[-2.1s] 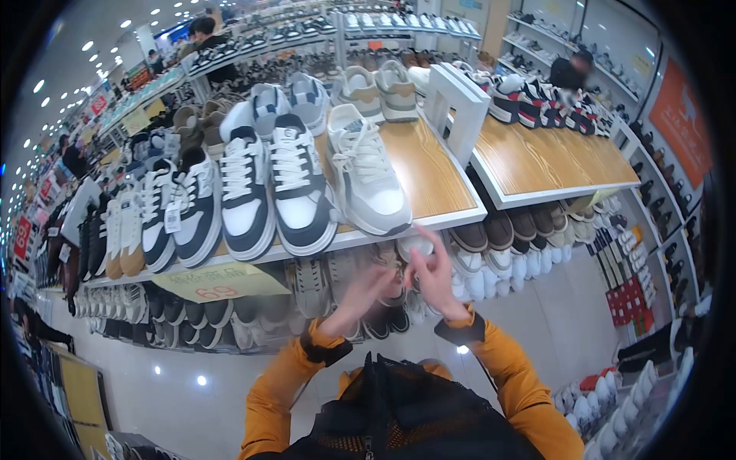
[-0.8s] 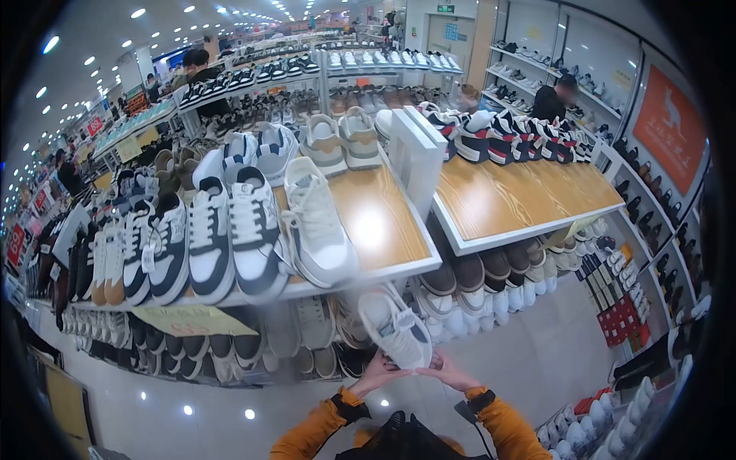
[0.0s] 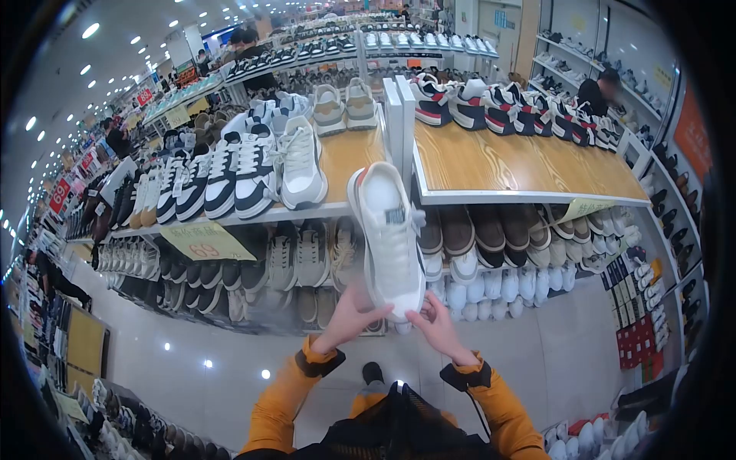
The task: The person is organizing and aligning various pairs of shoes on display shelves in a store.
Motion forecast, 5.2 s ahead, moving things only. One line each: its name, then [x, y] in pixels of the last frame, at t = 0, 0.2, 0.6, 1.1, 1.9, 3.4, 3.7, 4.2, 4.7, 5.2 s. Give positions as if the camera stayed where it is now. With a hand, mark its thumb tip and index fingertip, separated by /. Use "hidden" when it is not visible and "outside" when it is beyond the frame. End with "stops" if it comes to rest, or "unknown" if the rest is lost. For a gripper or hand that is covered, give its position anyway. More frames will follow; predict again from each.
white and grey sneaker: [390, 239] [377, 212] [359, 174] [353, 156] stops
brown lace-up shoe: [429, 232] [429, 232] [429, 232] [429, 232] [429, 232] [428, 281] [398, 330] [432, 295] [473, 176] [457, 159]
left hand: [389, 309]/[379, 281] [375, 264]/[372, 254] [360, 233]/[367, 228] [349, 217]/[362, 230] [369, 280]/[377, 282] [410, 326]/[397, 309] [377, 376]/[365, 354] [396, 359]/[388, 326] [471, 228]/[453, 215] [466, 197]/[467, 205]
right hand: [405, 315]/[409, 294] [395, 271]/[397, 261] [377, 219]/[368, 227] [364, 196]/[353, 234] [431, 266]/[429, 273] [438, 301]/[432, 288] [423, 335]/[421, 310] [484, 257]/[462, 230] [498, 238]/[502, 186] [486, 216]/[485, 181]

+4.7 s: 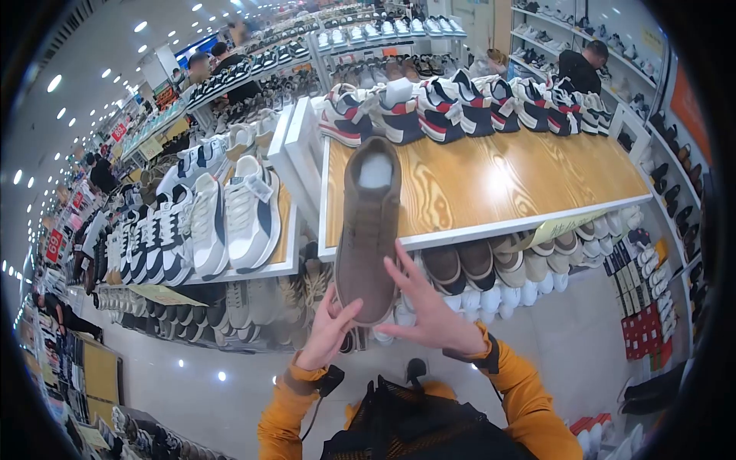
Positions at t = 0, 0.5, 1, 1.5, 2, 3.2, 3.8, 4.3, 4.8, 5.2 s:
brown lace-up shoe: [368, 230] [359, 202] [344, 194] stops
brown lace-up shoe: hidden hidden hidden [402, 283] [402, 289] [468, 340] [445, 227] [413, 196] [399, 190] [400, 188]
left hand: [359, 301]/[350, 278] [359, 259]/[375, 258] [401, 317]/[397, 292] [381, 281]/[387, 283] [385, 298]/[387, 288] [445, 398]/[433, 360] [447, 299]/[438, 276] [418, 253]/[433, 251] [418, 320]/[428, 305] [412, 294]/[419, 291]
right hand: [382, 323]/[389, 256] [385, 283]/[374, 242] [394, 290]/[393, 268] [397, 273]/[399, 276] [392, 291]/[399, 281] [493, 360]/[507, 318] [458, 327]/[477, 273] [433, 281]/[426, 231] [414, 263]/[415, 216] [448, 284]/[458, 281]

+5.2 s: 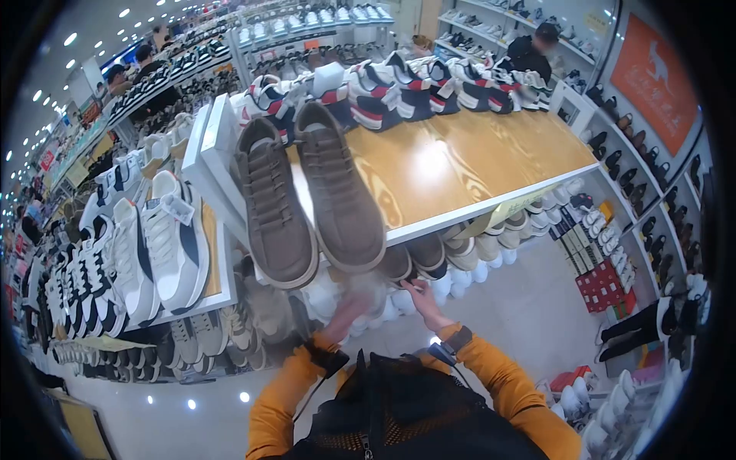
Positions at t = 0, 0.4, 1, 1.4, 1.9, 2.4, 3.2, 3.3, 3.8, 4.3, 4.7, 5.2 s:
brown lace-up shoe: [394, 263] [397, 263] [403, 287] [453, 352] [494, 287] [444, 203] [409, 177] [407, 175] stops
brown lace-up shoe: [427, 253] [427, 253] [427, 253] [427, 253] hidden hidden hidden hidden [435, 248] [442, 258] [455, 320] [520, 322]
left hand: [365, 299]/[372, 293] [390, 271]/[391, 273] [409, 323]/[402, 304] [473, 383]/[457, 366] [505, 352]/[473, 316] [458, 258]/[436, 239] [429, 223]/[445, 234] [423, 224]/[442, 236] [412, 263]/[414, 268] [424, 272]/[414, 271] [458, 359]/[439, 354] [497, 375]/[467, 355]
right hand: [402, 282]/[411, 276] [403, 260]/[400, 267] [433, 317]/[435, 299] [492, 375]/[482, 351] [511, 343]/[502, 313] [471, 276]/[475, 230] [451, 240]/[447, 200] [448, 242]/[445, 202] [441, 264]/[437, 265] [448, 261]/[437, 256] [469, 351]/[450, 333] [523, 357]/[528, 297]

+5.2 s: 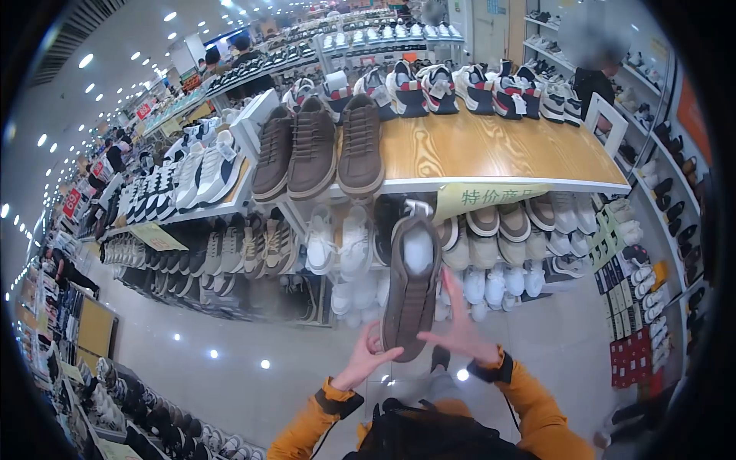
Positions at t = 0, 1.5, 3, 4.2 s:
brown lace-up shoe: [412, 285] [408, 140] stops
beige striped sneaker: [447, 233] hidden [438, 250] [514, 203]
left hand: [399, 351]/[383, 319] [413, 183]/[423, 201] [430, 260]/[430, 253] [502, 283]/[465, 259]
right hand: [418, 335]/[444, 272] [428, 188]/[426, 141] [443, 244]/[445, 232] [525, 254]/[532, 206]

